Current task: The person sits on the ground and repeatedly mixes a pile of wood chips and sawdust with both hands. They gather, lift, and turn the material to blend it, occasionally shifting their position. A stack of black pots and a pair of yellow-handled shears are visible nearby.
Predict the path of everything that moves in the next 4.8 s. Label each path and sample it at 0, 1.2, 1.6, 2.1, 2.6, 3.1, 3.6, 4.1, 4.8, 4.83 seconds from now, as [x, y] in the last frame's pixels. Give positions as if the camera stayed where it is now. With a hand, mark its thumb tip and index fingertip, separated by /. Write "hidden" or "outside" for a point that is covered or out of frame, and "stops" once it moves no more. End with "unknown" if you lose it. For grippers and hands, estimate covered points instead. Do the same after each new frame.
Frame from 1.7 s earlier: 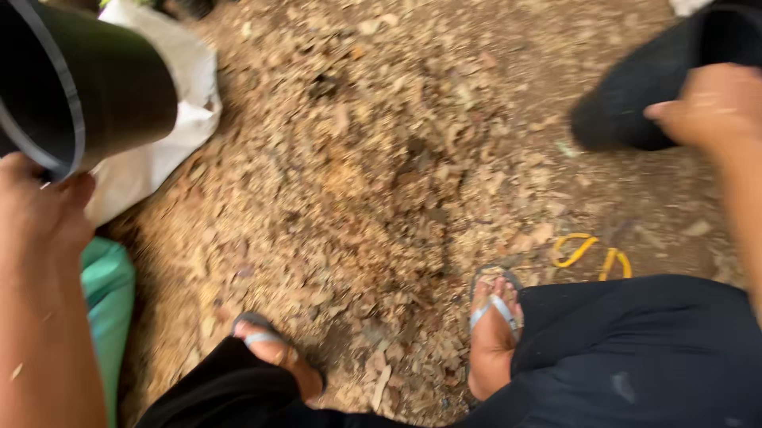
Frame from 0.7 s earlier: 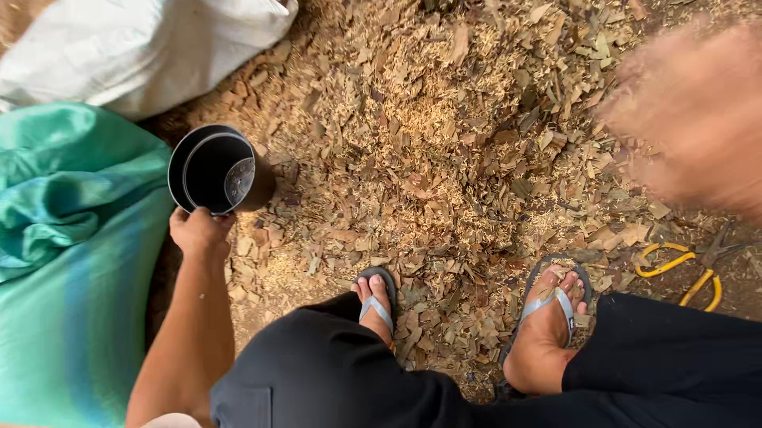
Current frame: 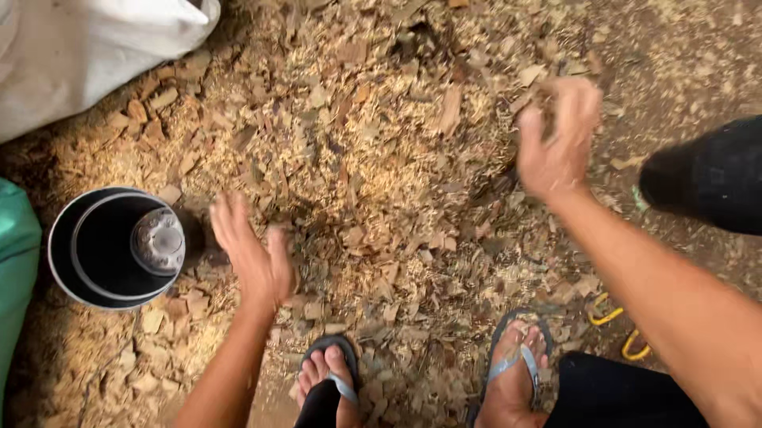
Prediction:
pile of wood chips and sawdust: [387, 160] [406, 157] [404, 155] [382, 159] [390, 149] [381, 153] [388, 182] [398, 167] [412, 148] [417, 147]
left hand: [268, 229]/[237, 200] [277, 236]/[246, 224] [271, 192]/[280, 207] [284, 106]/[284, 120] [312, 199]/[306, 160] [297, 171]/[293, 168] [297, 204]/[283, 178] [354, 191]/[341, 168] [385, 161]/[378, 173] [389, 162]/[383, 172]
right hand: [519, 117]/[540, 102] [561, 207]/[573, 209] [556, 165]/[549, 163] [480, 59]/[484, 74] [457, 195]/[468, 171] [493, 165]/[485, 170] [524, 186]/[522, 168] [474, 193]/[488, 181] [456, 189]/[462, 165] [463, 185]/[471, 160]

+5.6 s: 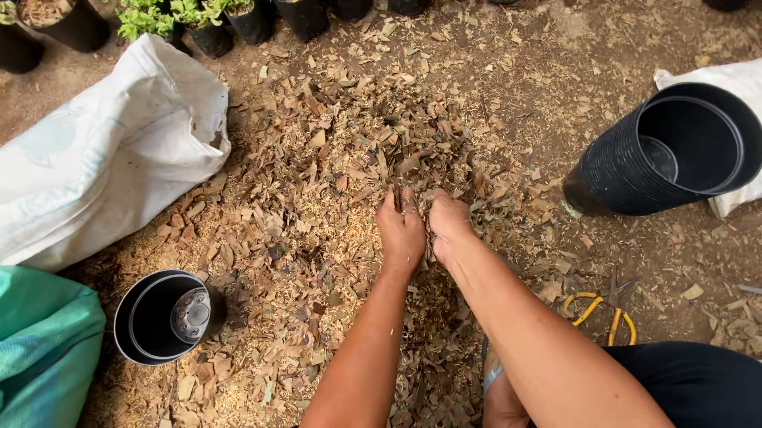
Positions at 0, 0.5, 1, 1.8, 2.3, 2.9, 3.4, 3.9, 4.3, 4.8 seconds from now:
pile of wood chips and sawdust: [381, 190] [382, 195] [379, 198] [402, 218] [388, 181] [397, 177] [394, 173] [393, 180] stops
left hand: [405, 191]/[414, 190] [365, 191]/[383, 213] [376, 184]/[386, 217] [326, 220]/[304, 218] [415, 186]/[382, 149] [407, 192]/[411, 183] [412, 197]/[411, 179] [411, 198]/[413, 192] [385, 175]/[394, 187] [393, 173]/[394, 177]
right hand: [439, 193]/[429, 197] [410, 216]/[417, 206] [416, 205]/[420, 196] [491, 197]/[506, 193] [420, 174]/[417, 157] [410, 171]/[412, 156] [434, 169]/[423, 170] [418, 162]/[416, 167] [403, 194]/[412, 173] [423, 175]/[419, 161]

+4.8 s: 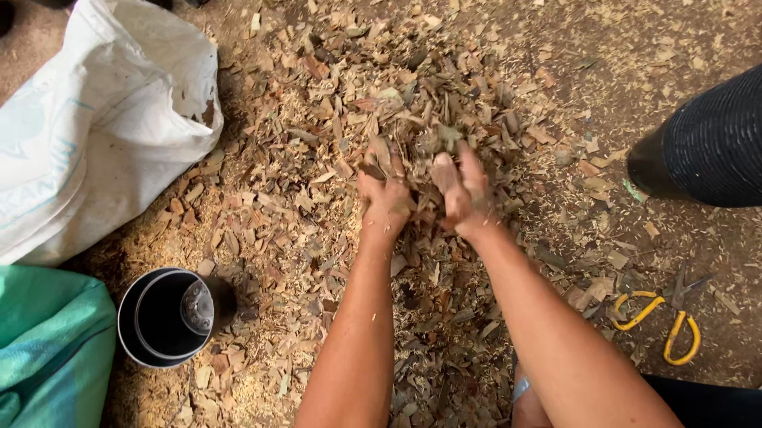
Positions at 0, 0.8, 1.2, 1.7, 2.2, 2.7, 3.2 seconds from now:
left hand: [401, 153]/[403, 156] [343, 180]/[324, 179] [383, 159]/[381, 154] [378, 195]/[384, 175] [404, 180]/[416, 166] [399, 160]/[392, 147] [373, 156]/[388, 158]
right hand: [440, 155]/[436, 132] [536, 172]/[552, 182] [443, 149]/[438, 143] [440, 131]/[429, 111] [433, 152]/[430, 140] [431, 167]/[428, 180] [448, 159]/[445, 176]

